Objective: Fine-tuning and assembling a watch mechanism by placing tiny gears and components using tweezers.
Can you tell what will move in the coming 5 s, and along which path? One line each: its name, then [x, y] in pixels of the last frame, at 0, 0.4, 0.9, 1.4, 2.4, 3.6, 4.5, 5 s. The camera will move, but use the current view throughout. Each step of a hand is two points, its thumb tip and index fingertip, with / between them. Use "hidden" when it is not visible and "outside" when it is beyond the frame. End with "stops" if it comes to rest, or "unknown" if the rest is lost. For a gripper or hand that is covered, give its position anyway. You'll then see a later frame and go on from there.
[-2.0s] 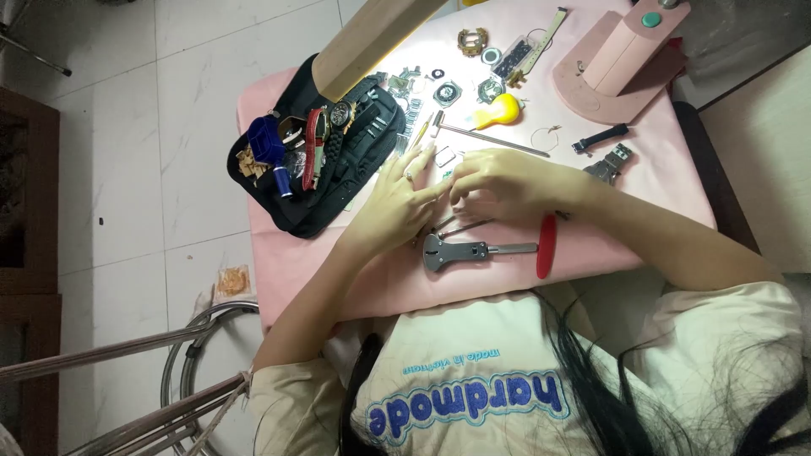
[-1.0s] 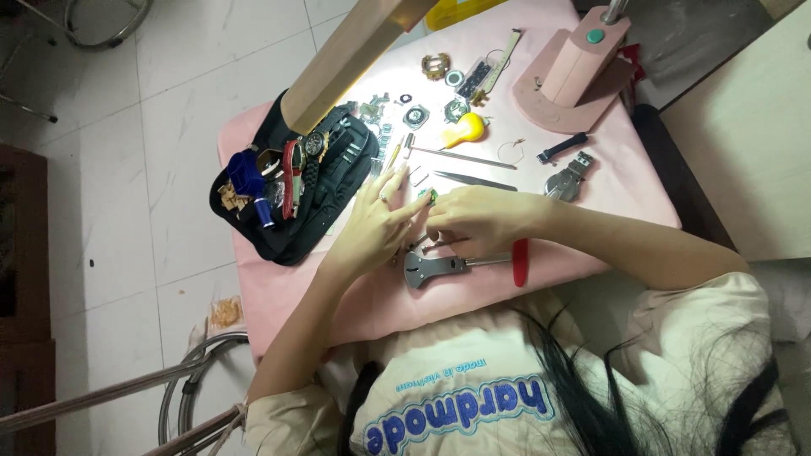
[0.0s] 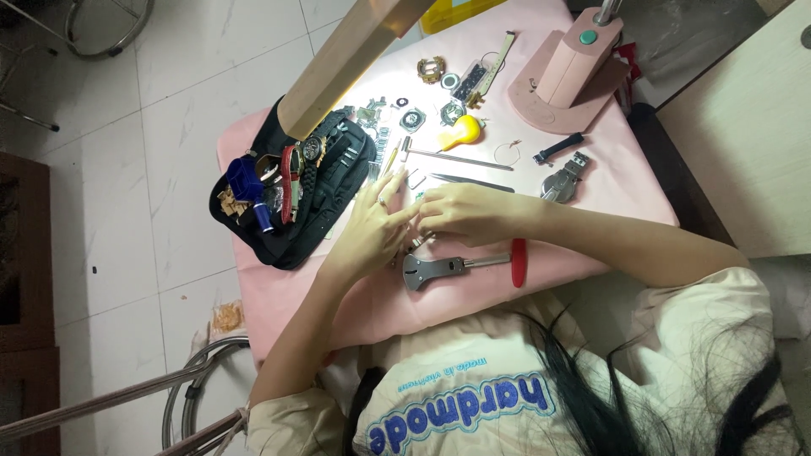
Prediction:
small metal precision screwdriver: [422, 239] [417, 206] [431, 185] [436, 175] stops
right hand: [431, 235]/[430, 236] [423, 206]/[421, 204] [429, 196]/[436, 186] [430, 184]/[442, 182] [433, 184]/[438, 178] [429, 183]/[439, 177] [431, 180]/[440, 180] [429, 180]/[446, 184]

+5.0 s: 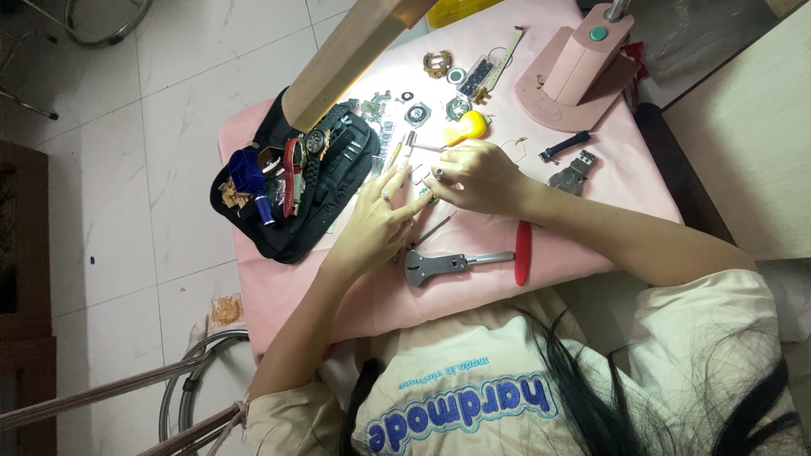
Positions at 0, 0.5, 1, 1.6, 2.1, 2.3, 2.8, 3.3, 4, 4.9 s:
right hand: [430, 177]/[447, 181] [421, 180]/[437, 176] [428, 173]/[440, 173] [422, 181]/[433, 175] [423, 178]/[435, 175] [417, 181]/[427, 172] [420, 179]/[434, 177] [427, 178]/[437, 177] stops

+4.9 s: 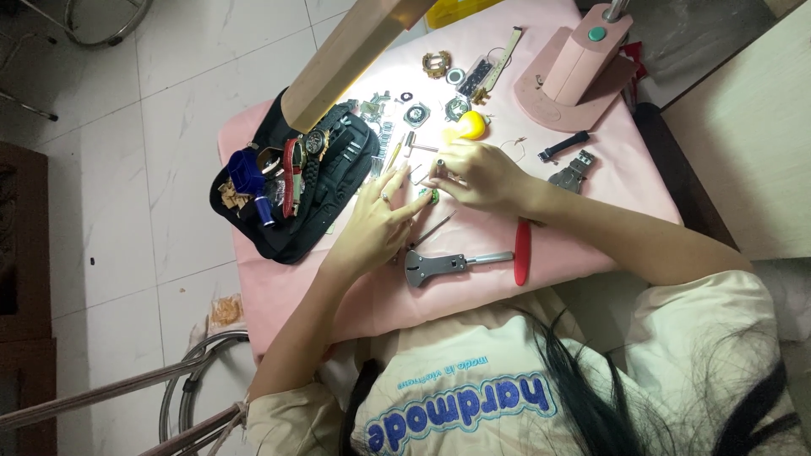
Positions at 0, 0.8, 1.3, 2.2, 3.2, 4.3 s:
right hand: [431, 182]/[441, 178] [426, 176]/[444, 178] [431, 179]/[438, 174] [422, 181]/[427, 169] [419, 185]/[429, 175] [427, 176]/[442, 171]

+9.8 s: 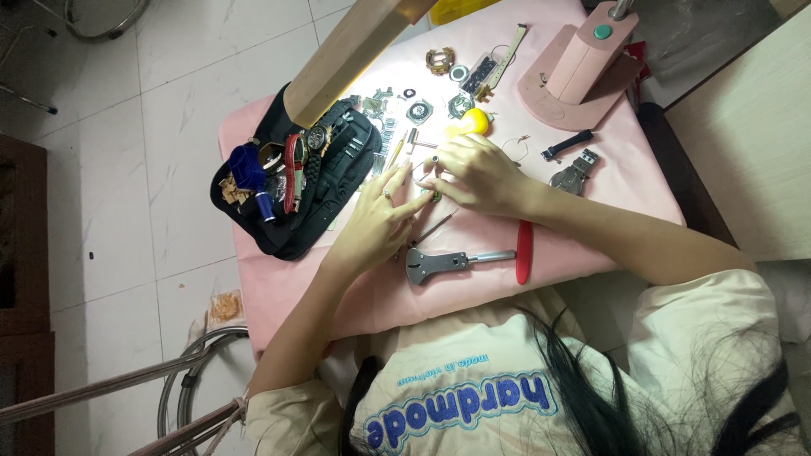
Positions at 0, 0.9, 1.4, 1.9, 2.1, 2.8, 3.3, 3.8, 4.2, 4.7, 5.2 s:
small metal precision screwdriver: [436, 166] [433, 167] [438, 165] [434, 166] [436, 167] [447, 151] [443, 157] stops
left hand: [409, 220]/[431, 198] [409, 220]/[430, 197] [409, 219]/[431, 196] [410, 219]/[429, 198] [409, 220]/[429, 198] [417, 214]/[432, 182] stops
right hand: [423, 180]/[439, 171] [430, 179]/[443, 175] [436, 180]/[446, 178] [430, 179]/[446, 175] [434, 180]/[446, 176] [430, 160]/[430, 155] stops

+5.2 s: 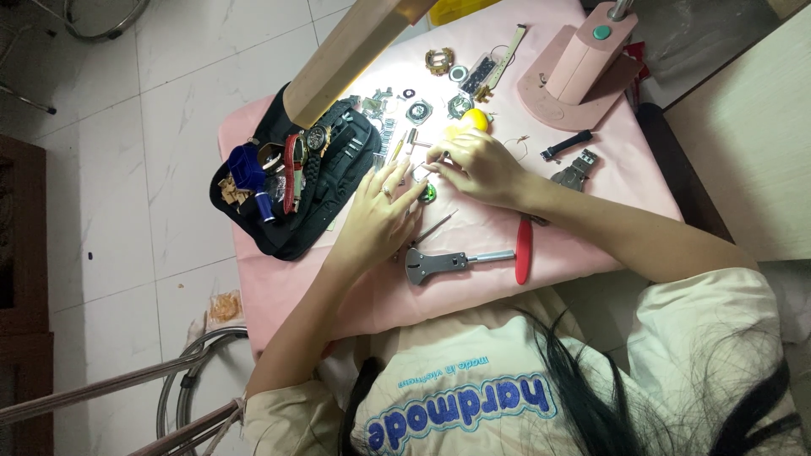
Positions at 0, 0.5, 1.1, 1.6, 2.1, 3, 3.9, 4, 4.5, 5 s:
small metal precision screwdriver: [441, 158] [442, 159] [437, 172] stops
right hand: [428, 166]/[425, 159] [427, 168]/[427, 162] [425, 182]/[434, 179] stops

